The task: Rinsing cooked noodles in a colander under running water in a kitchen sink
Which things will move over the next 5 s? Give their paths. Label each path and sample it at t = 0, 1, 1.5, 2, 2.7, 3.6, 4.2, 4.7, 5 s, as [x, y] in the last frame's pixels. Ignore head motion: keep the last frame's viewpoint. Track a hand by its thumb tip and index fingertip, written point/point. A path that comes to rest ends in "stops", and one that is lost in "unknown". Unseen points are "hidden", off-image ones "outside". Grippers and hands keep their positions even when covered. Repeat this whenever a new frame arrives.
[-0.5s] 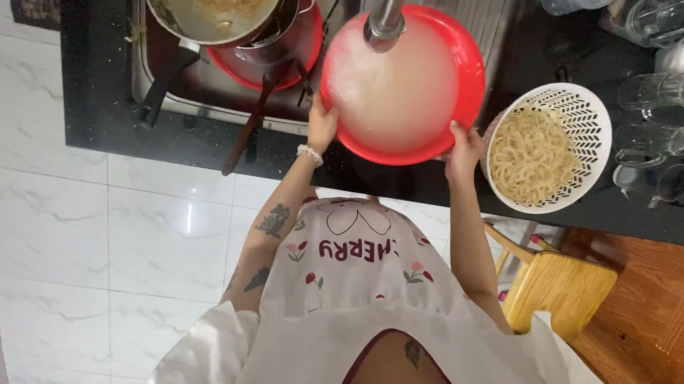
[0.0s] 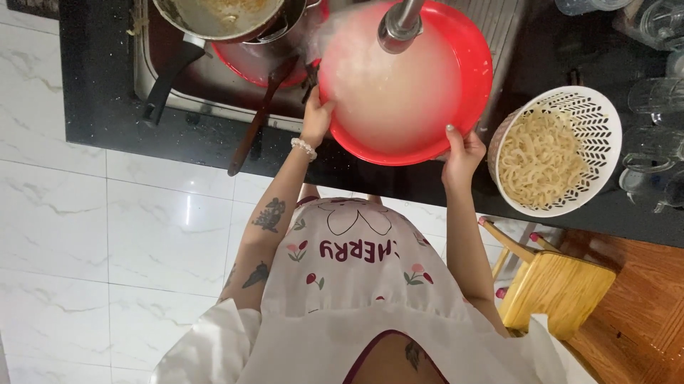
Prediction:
red plastic basin: [405, 83] [396, 83] [380, 78] [383, 74] [424, 34] [390, 72] [414, 77] [413, 79] [395, 73]
white colander with noodles: [556, 150] [556, 150] [556, 150] [556, 150] [556, 150] [556, 150] [557, 151] [559, 150] [475, 109]
left hand: [336, 101]/[331, 82] [344, 104]/[348, 99] [361, 98]/[366, 92] [374, 91]/[383, 90] [340, 57]/[334, 41] [331, 97]/[322, 62] [360, 105]/[344, 77] [355, 104]/[342, 88] [345, 91]/[343, 91]
right hand: [450, 125]/[448, 129] [371, 144]/[378, 146] [347, 166]/[354, 160] [343, 177]/[352, 175] [436, 117]/[446, 109] [424, 126]/[430, 126] [523, 191]/[519, 188] [519, 205]/[527, 197] [490, 181]/[503, 169]

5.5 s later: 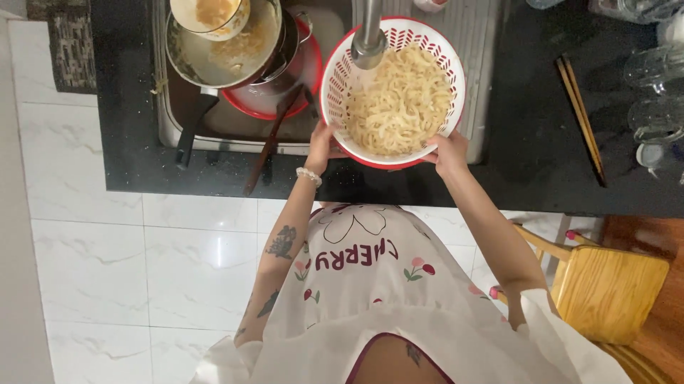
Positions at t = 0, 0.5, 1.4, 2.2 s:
red plastic basin: [391, 94] [390, 93] [398, 88] [408, 87]
left hand: [335, 118]/[337, 117] [341, 125]/[332, 116] [352, 118]/[342, 111] [305, 153]/[306, 160]
right hand: [425, 134]/[437, 124] [433, 129]/[441, 135] [367, 86]/[371, 70] [382, 96]/[385, 68]

